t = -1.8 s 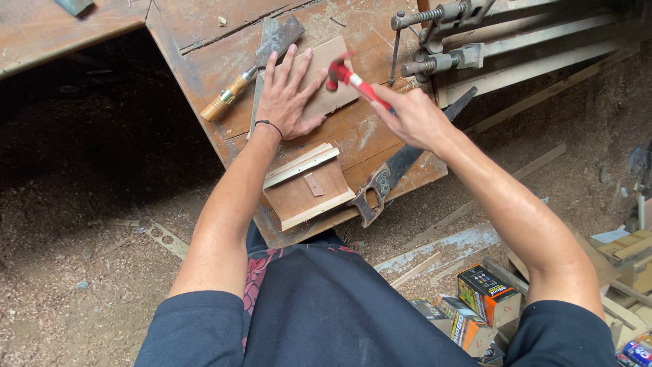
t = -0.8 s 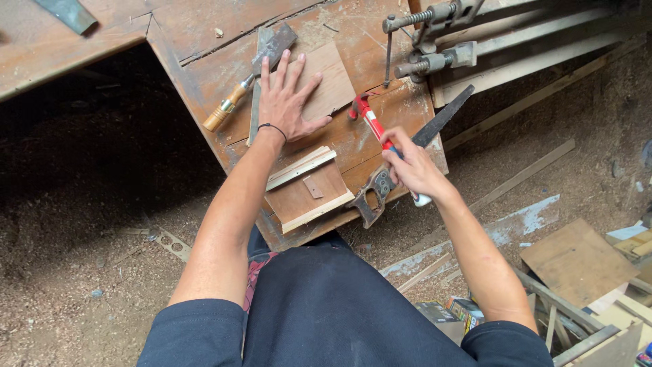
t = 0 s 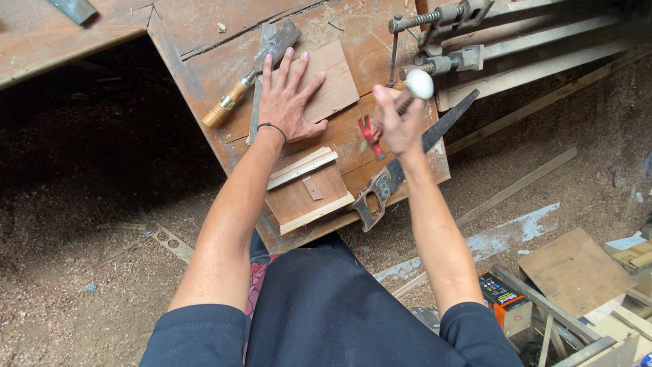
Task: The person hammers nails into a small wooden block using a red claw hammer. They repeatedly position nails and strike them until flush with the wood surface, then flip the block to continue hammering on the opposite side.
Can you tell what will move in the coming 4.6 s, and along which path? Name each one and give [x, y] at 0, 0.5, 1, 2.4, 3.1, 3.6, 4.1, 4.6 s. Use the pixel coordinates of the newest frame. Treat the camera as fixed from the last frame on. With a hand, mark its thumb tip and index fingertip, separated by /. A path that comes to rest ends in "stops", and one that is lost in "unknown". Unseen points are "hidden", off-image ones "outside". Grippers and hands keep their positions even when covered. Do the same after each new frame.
red claw hammer: [390, 114] [365, 82] [377, 83] [403, 99] [372, 107] [361, 134] [356, 144] [364, 124]
left hand: [324, 125]/[323, 73] [334, 124]/[329, 72] [335, 127]/[325, 74] [331, 94]/[335, 60] [324, 94]/[335, 59] [343, 100]/[335, 58] [343, 105]/[334, 60] [342, 117]/[335, 59]
right hand: [379, 90]/[382, 120] [345, 57]/[356, 89] [372, 52]/[374, 84] [403, 84]/[397, 101] [348, 114]/[365, 127] [332, 157]/[348, 159] [355, 155]/[353, 154] [360, 147]/[366, 133]

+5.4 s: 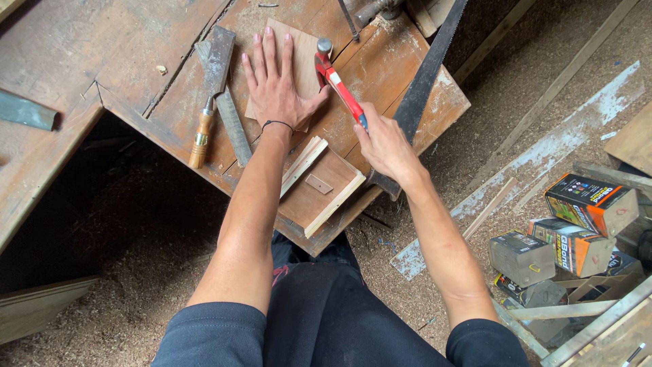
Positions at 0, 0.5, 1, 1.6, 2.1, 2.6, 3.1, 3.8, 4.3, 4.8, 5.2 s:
red claw hammer: [348, 99] [350, 100] [348, 107] [346, 98] [349, 100] [352, 107] [347, 106] [350, 106] [391, 103] [383, 87] [381, 80]
right hand: [358, 124]/[358, 111] [355, 121]/[361, 134] [350, 127]/[356, 135] [352, 118]/[359, 132] [354, 118]/[365, 128] [356, 128]/[361, 132] [349, 124]/[359, 128] [353, 130]/[358, 130] [384, 120]/[389, 113] [379, 102]/[380, 98] [379, 95]/[381, 94]

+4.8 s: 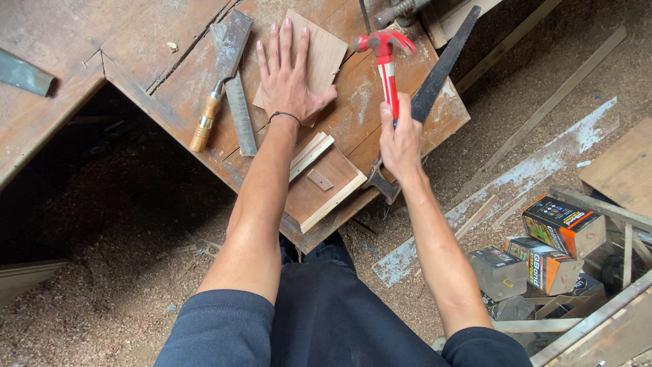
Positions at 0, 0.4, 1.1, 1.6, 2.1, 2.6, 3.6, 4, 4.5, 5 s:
red claw hammer: [390, 90] [389, 82] [402, 80] [398, 79] [367, 115] [373, 90] [329, 65] [370, 90] [370, 112] [352, 109]
wide chisel with wooden handle: [219, 88] [219, 88] [219, 88] [219, 88] [219, 88] [219, 88] [219, 88] [219, 88] [214, 87] [188, 54]
left hand: [332, 91]/[304, 25] [331, 90]/[302, 24] [334, 92]/[302, 24] [329, 97]/[302, 27] [337, 87]/[303, 23] [331, 96]/[303, 23] [327, 92]/[296, 26] [321, 97]/[293, 29] [233, 91]/[205, 74] [194, 57]/[184, 42]
right hand: [386, 103]/[386, 100] [387, 96]/[387, 96] [397, 97]/[393, 97] [394, 96]/[390, 98] [370, 124]/[371, 104] [360, 110]/[371, 109] [330, 72]/[335, 67] [358, 108]/[368, 106] [359, 129]/[368, 126] [343, 124]/[352, 122]

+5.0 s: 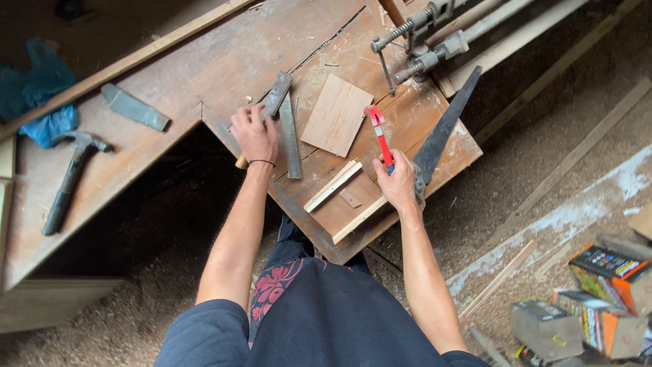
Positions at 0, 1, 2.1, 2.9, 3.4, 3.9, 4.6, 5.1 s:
red claw hammer: [384, 148] [350, 107] [384, 218] [371, 228] [372, 223] [369, 222] [367, 238] [337, 234]
square plywood panel: [337, 115] [314, 109] [343, 198] [329, 212] [331, 207] [329, 206] [331, 201] [331, 201]
wide chisel with wooden handle: [265, 117] [238, 114] stops
left hand: [269, 117]/[263, 108] [294, 98]/[292, 98] [327, 179]/[326, 180] [309, 198]/[309, 198] [313, 191]/[313, 191] [312, 188]/[311, 187] [320, 189]/[322, 185] [319, 190]/[319, 182]
right hand: [377, 160]/[385, 158] [336, 129]/[344, 124] [351, 218]/[370, 219] [344, 223]/[358, 228] [346, 219]/[360, 223] [345, 219]/[357, 222] [355, 236]/[352, 243] [330, 238]/[331, 246]

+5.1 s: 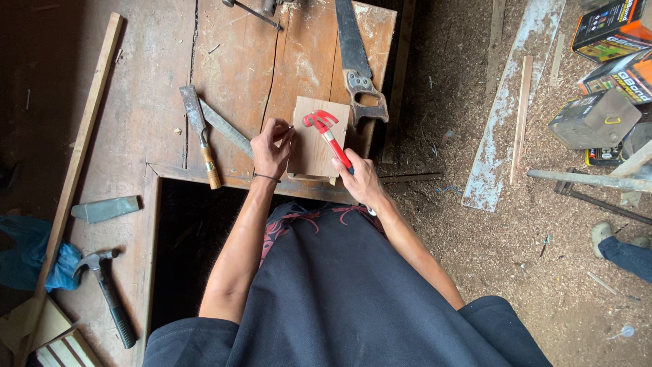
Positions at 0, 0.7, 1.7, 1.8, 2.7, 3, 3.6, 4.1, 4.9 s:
red claw hammer: [339, 153] [329, 151] [338, 116] [335, 117] [294, 113] [270, 94] [244, 53] [246, 48] [273, 106]
small steel nail: [214, 48] [214, 48] [214, 48] [214, 48] [214, 48] [214, 48] [212, 47] [219, 60] [287, 131]
small steel nail: [291, 126] [292, 127] [309, 133] [311, 135] [278, 134] [261, 117] [244, 77] hidden hidden
left hand: [291, 130]/[284, 124] [294, 128]/[283, 125] [302, 131]/[299, 126] [303, 133]/[302, 127] [272, 134]/[272, 129] [254, 115]/[254, 111] [194, 45]/[192, 37] [195, 53]/[192, 54] [269, 139]/[265, 132]
right hand: [334, 160]/[344, 166] [326, 159]/[333, 165] [314, 139]/[330, 132] [313, 138]/[330, 132] [282, 139]/[294, 128] [262, 119]/[271, 106] [254, 79]/[255, 64] [251, 74]/[254, 59] [272, 130]/[276, 119]

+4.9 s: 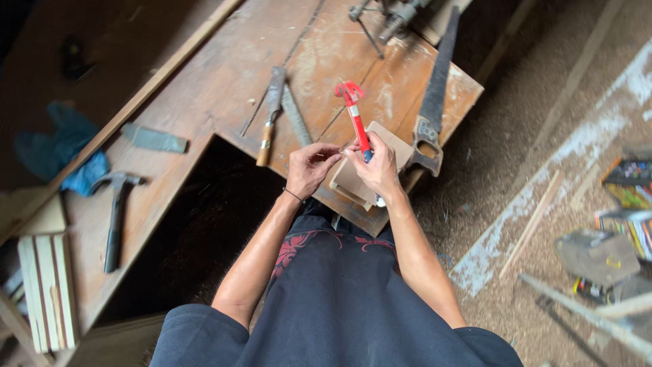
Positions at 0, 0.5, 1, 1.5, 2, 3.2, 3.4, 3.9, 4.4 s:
red claw hammer: [360, 133] [313, 187] [207, 174] [125, 109] [64, 112] [62, 76] [156, 89] [296, 120] [281, 110]
blue plastic bag of nails: [63, 151] [63, 151] [63, 151] [44, 174] [50, 157] [5, 139] [117, 138] [220, 139] [228, 118]
small steel nail: [341, 153] [312, 193] [167, 221] hidden hidden hidden hidden hidden hidden
small steel nail: hidden hidden [204, 191] [119, 126] hidden hidden hidden hidden hidden
left hand: [339, 157]/[337, 149] [305, 211]/[299, 204] [145, 219]/[151, 221] [40, 168]/[33, 161] [64, 162]/[53, 162] outside [106, 159]/[100, 139] [202, 155]/[185, 120] [227, 121]/[229, 123]
right hand: [347, 151]/[355, 144] [316, 212]/[318, 196] [210, 192]/[214, 181] [123, 130]/[130, 120] [54, 139]/[70, 122] [52, 112]/[60, 92] [133, 116]/[149, 99] [266, 137]/[284, 123] [256, 128]/[270, 115]

